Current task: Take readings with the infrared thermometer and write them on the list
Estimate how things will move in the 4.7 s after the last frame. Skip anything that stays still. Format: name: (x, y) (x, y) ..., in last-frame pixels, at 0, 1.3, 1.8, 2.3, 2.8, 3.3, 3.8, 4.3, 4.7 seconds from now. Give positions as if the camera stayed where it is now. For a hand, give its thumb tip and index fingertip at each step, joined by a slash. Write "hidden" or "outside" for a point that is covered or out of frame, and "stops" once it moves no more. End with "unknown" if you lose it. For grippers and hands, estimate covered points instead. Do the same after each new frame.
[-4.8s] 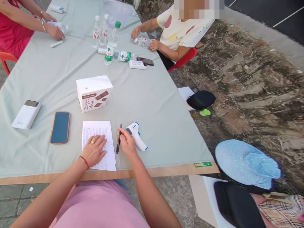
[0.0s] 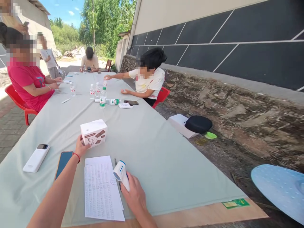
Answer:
white and blue infrared thermometer: (123, 175) (110, 164) (120, 165) (131, 166) (145, 167) (145, 166) (149, 175) stops
white and brown Super Meal box: hidden (99, 156) (99, 155) (98, 155) (99, 155) (98, 154) (94, 133) stops
black pen: (116, 163) (116, 163) (116, 163) (116, 163) (116, 163) (116, 163) (116, 163) (119, 171) (124, 176)
right hand: (124, 181)/(125, 172) (107, 168)/(109, 175) unknown

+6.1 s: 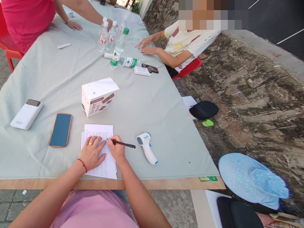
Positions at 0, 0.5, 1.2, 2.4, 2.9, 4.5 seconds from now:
white and blue infrared thermometer: (146, 148) (146, 148) (146, 148) (146, 148) (146, 148) (124, 134)
white and brown Super Meal box: (99, 97) (99, 97) (99, 97) (99, 97) (99, 97) (95, 117)
black pen: (122, 143) (121, 143) (121, 143) (122, 144) (122, 144) (109, 149)
left hand: (105, 153)/(106, 142) (105, 153)/(106, 141) (105, 153)/(106, 141) (105, 153)/(106, 142) (104, 153)/(106, 141) (87, 123)/(86, 117)
right hand: (109, 140)/(110, 141) (109, 140)/(109, 142) (110, 140)/(110, 142) (111, 140)/(111, 141) (111, 139)/(111, 141) (115, 137)/(114, 143)

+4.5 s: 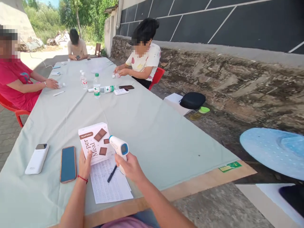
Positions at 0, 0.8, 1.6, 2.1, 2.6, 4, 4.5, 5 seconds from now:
white and blue infrared thermometer: (120, 151) (107, 142) (112, 150) (127, 154) (145, 147) (144, 153) stops
white and brown Super Meal box: (95, 143) (95, 139) (95, 139) (92, 133) (88, 122) (95, 124) stops
black pen: (113, 173) (113, 173) (113, 173) (113, 173) (113, 173) (121, 159) stops
left hand: (90, 151)/(89, 145) (93, 151)/(91, 144) (93, 150)/(91, 144) (89, 145)/(84, 138) (91, 136)/(81, 131) (113, 163)/(113, 158) stops
right hand: (114, 156)/(116, 162) (104, 146)/(106, 150) (109, 155)/(109, 154) (124, 159)/(124, 160) (143, 155)/(145, 147) (120, 160)/(121, 159) (119, 160)/(119, 162) (119, 160)/(120, 162)

